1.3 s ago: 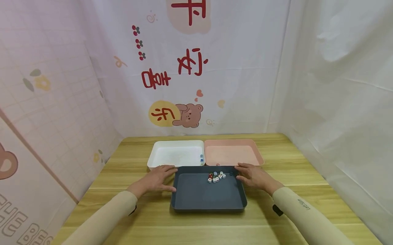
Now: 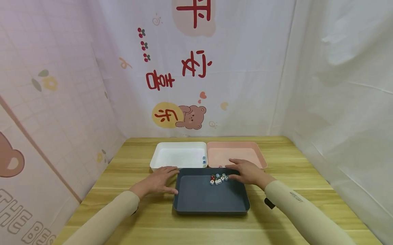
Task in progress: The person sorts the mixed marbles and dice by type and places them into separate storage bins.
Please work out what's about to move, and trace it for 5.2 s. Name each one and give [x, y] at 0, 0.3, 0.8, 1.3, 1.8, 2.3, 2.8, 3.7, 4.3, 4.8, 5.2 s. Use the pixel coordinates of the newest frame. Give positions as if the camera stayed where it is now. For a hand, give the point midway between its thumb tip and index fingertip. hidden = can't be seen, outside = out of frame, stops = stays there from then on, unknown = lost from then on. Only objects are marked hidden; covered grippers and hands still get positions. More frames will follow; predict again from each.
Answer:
white die: [212, 182] [212, 182] [212, 182] [212, 182] [212, 183] [215, 169] [222, 161] [231, 166] [229, 166] [229, 166] hidden
right hand: [228, 173] [221, 176] [214, 181] [213, 184] [213, 184] [217, 171] [224, 162] [234, 163] [232, 161] [223, 161] [213, 168]

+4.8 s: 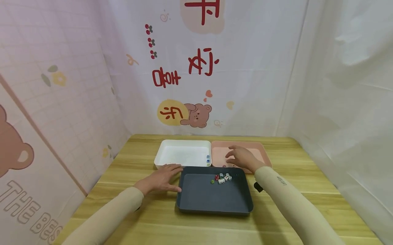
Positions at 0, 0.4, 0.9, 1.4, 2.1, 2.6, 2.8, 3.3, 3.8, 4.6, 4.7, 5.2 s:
green glass marble: [212, 182] [212, 182] [212, 182] [213, 183] [210, 178] [206, 166] [205, 163] [206, 162] [206, 159] [208, 164] stops
right hand: [227, 161] [217, 167] [212, 180] [212, 183] [211, 178] [207, 167] [206, 164] [205, 163] [206, 160] [212, 156] [213, 156] [217, 156]

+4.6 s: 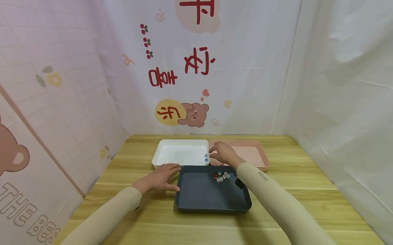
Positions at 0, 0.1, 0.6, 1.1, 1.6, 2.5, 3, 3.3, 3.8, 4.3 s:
white die: [221, 179] [221, 179] [221, 179] [221, 179] [221, 179] [221, 179] [221, 179] [221, 179] [221, 177] [221, 167]
right hand: [210, 156] [210, 156] [214, 155] [212, 165] [214, 172] [218, 181] [222, 182] [222, 182] [222, 177] [222, 168]

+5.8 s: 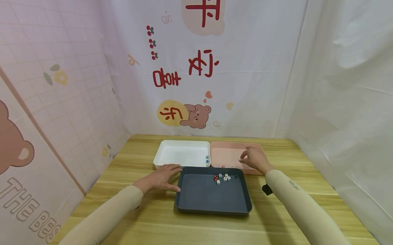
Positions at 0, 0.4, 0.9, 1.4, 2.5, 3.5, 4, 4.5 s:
right hand: [241, 162] [244, 164] [245, 166] [245, 165] [237, 163] [225, 170] [223, 177] [221, 181]

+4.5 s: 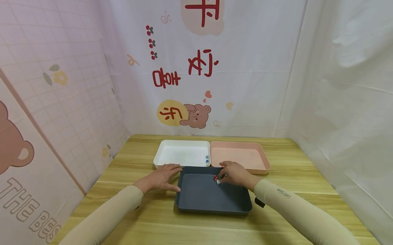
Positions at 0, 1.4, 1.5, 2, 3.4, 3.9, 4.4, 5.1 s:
white die: [218, 182] [219, 183] [219, 182] [221, 179] [236, 161] [245, 159] [250, 164] [251, 166]
right hand: [221, 181] [220, 184] [220, 184] [222, 180] [238, 162] [247, 160] [252, 165] [252, 164]

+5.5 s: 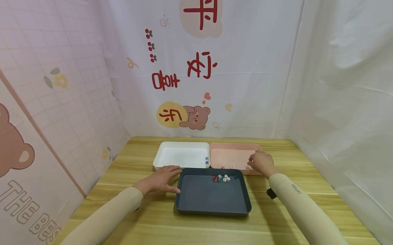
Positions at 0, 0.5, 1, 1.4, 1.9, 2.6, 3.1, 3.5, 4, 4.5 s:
white die: [228, 179] [228, 179] [228, 179] [228, 179] [228, 179] [229, 179] [229, 179] [229, 179] [230, 175] [236, 165]
right hand: [250, 163] [243, 163] [236, 164] [231, 172] [230, 180] [229, 182] [230, 183] [230, 181] [231, 175] [237, 167]

